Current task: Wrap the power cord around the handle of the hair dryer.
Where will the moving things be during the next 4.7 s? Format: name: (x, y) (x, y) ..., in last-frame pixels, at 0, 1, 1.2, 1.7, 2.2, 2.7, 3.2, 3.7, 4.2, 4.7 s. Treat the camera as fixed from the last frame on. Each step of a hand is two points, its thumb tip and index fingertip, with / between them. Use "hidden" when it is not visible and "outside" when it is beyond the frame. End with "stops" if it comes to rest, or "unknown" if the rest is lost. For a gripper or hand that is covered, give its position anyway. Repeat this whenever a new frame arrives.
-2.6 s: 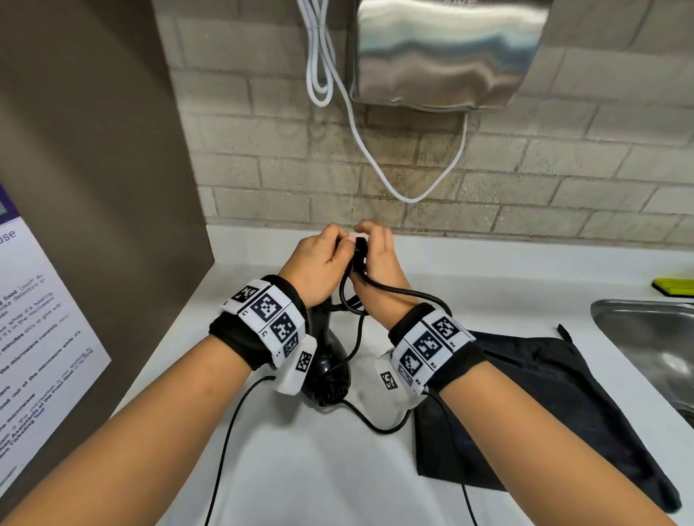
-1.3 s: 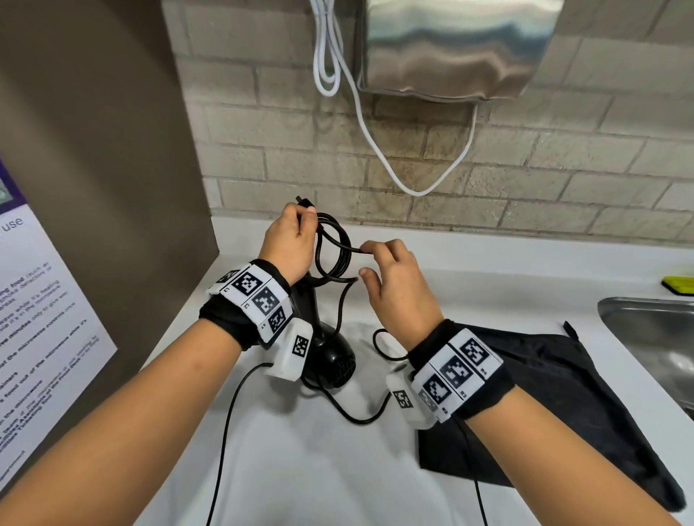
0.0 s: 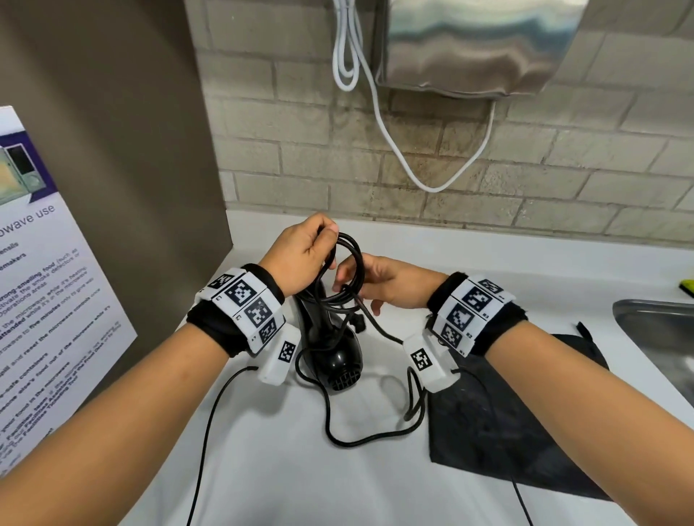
left hand: (334, 221)/(338, 239) (323, 219)/(324, 235) (327, 224)/(329, 241) (317, 223)/(320, 241) (307, 214)/(309, 230) (318, 211)/(321, 226) (333, 213)/(340, 235) (337, 221)/(344, 240) (311, 222)/(318, 240) (324, 217)/(330, 236)
right hand: (351, 292)/(337, 281) (348, 267)/(332, 272) (370, 194)/(362, 199) (414, 201)/(401, 206) (352, 283)/(320, 261) (351, 256)/(354, 249) (355, 254)/(353, 248) (348, 270)/(339, 266) (394, 240)/(390, 255) (377, 264)/(343, 244)

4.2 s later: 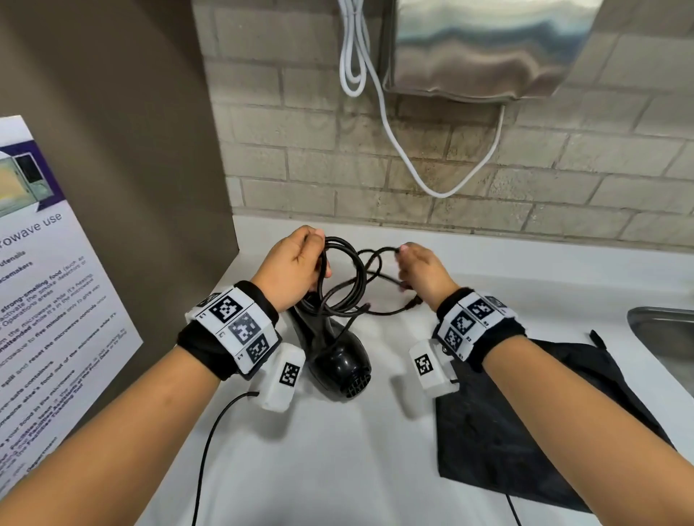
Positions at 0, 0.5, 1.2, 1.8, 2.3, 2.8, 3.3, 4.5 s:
left hand: (316, 229)/(324, 247) (330, 224)/(335, 243) (329, 230)/(335, 248) (327, 226)/(332, 241) (333, 231)/(337, 247) (354, 235)/(358, 251) (357, 242)/(358, 258) (353, 241)/(355, 253)
right hand: (401, 247)/(396, 262) (384, 271)/(349, 251) (380, 238)/(384, 247) (403, 281)/(371, 245) (417, 225)/(405, 233) (456, 254)/(446, 252) (476, 267)/(471, 268) (397, 272)/(393, 270)

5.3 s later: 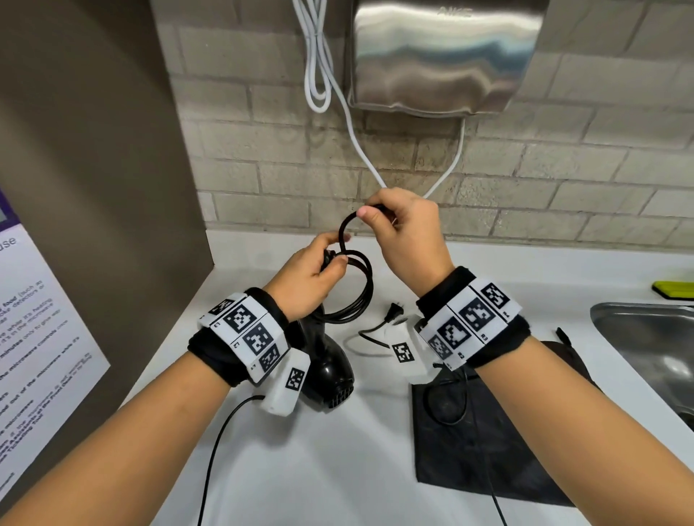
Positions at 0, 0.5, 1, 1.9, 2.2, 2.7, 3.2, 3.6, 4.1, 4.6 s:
left hand: (348, 252)/(350, 232) (336, 246)/(335, 247) (325, 238)/(331, 245) (335, 237)/(337, 253) (339, 246)/(339, 255) (336, 245)/(335, 254) (334, 241)/(335, 251) (347, 247)/(364, 236) (363, 252)/(364, 256) (316, 233)/(321, 241)
right hand: (361, 203)/(361, 213) (372, 231)/(387, 255) (333, 285)/(354, 310) (336, 282)/(329, 271) (375, 254)/(364, 256) (377, 337)/(381, 334) (414, 260)/(401, 263) (409, 229)/(386, 234) (369, 248)/(367, 251) (390, 247)/(383, 249)

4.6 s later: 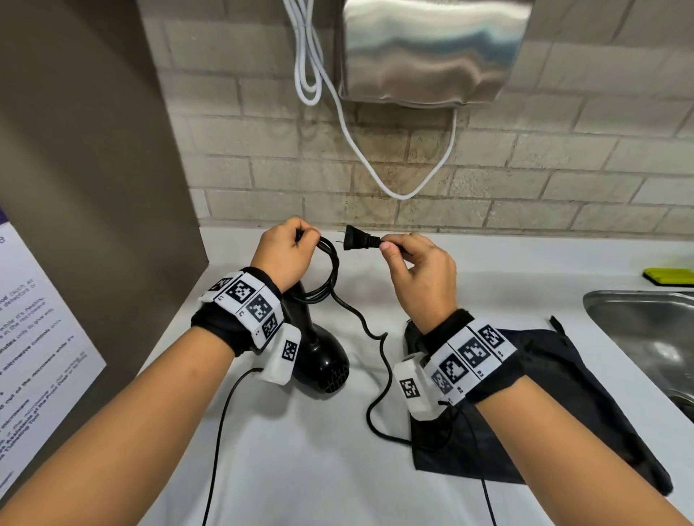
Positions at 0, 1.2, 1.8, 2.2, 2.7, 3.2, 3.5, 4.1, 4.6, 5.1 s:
left hand: (310, 226)/(315, 234) (341, 232)/(345, 240) (340, 246)/(342, 253) (333, 248)/(336, 256) (329, 247)/(330, 254) (321, 248)/(323, 255) (321, 246)/(324, 253) (300, 253)/(305, 262) (306, 246)/(312, 255) (300, 247)/(307, 257)
right hand: (384, 238)/(378, 241) (349, 260)/(372, 241) (347, 288)/(339, 289) (338, 305)/(323, 304) (357, 294)/(333, 289) (414, 253)/(413, 248) (347, 301)/(314, 283) (400, 235)/(390, 232) (330, 283)/(320, 280) (371, 233)/(364, 234)

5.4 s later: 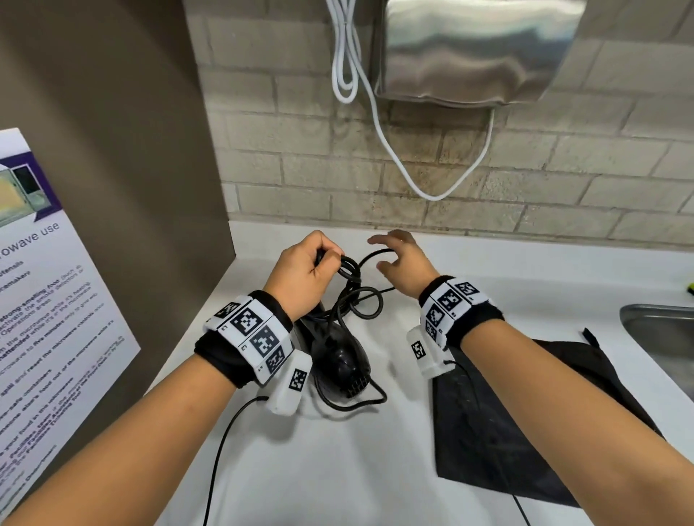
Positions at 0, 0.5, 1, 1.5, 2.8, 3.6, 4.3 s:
left hand: (333, 247)/(339, 256) (313, 233)/(319, 238) (337, 232)/(341, 236) (336, 238)/(347, 247) (324, 236)/(328, 250) (331, 234)/(331, 253) (355, 254)/(350, 258)
right hand: (378, 263)/(368, 244) (355, 322)/(356, 322) (348, 279)/(360, 287) (355, 277)/(340, 275) (342, 307)/(327, 309) (366, 312)/(339, 307) (415, 229)/(405, 235)

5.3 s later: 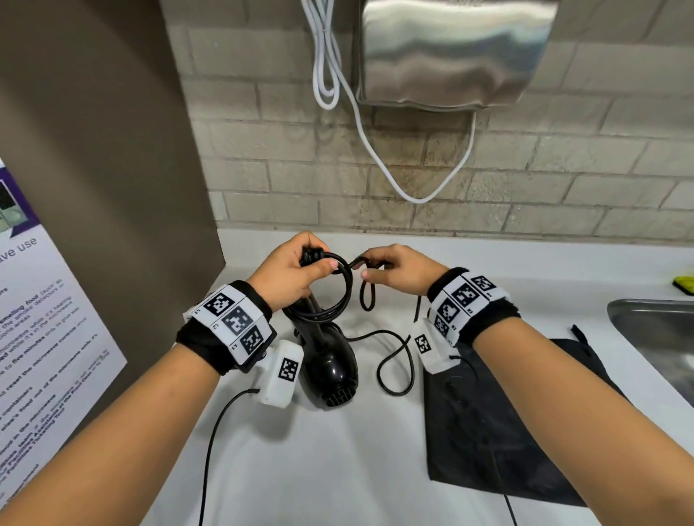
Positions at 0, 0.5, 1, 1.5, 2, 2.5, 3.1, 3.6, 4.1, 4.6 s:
left hand: (332, 261)/(327, 259) (309, 254)/(303, 255) (337, 259)/(330, 259) (343, 263)/(339, 258) (344, 259)/(345, 258) (337, 250)/(344, 255) (324, 239)/(335, 248) (324, 251)/(327, 258) (328, 249)/(330, 257) (356, 253)/(357, 228)
right hand: (360, 271)/(353, 271) (414, 292)/(424, 297) (393, 303)/(356, 294) (357, 293)/(336, 268) (358, 232)/(356, 234) (360, 232)/(357, 237) (320, 289)/(325, 292) (414, 249)/(399, 250) (368, 333)/(375, 346) (390, 230)/(388, 242)

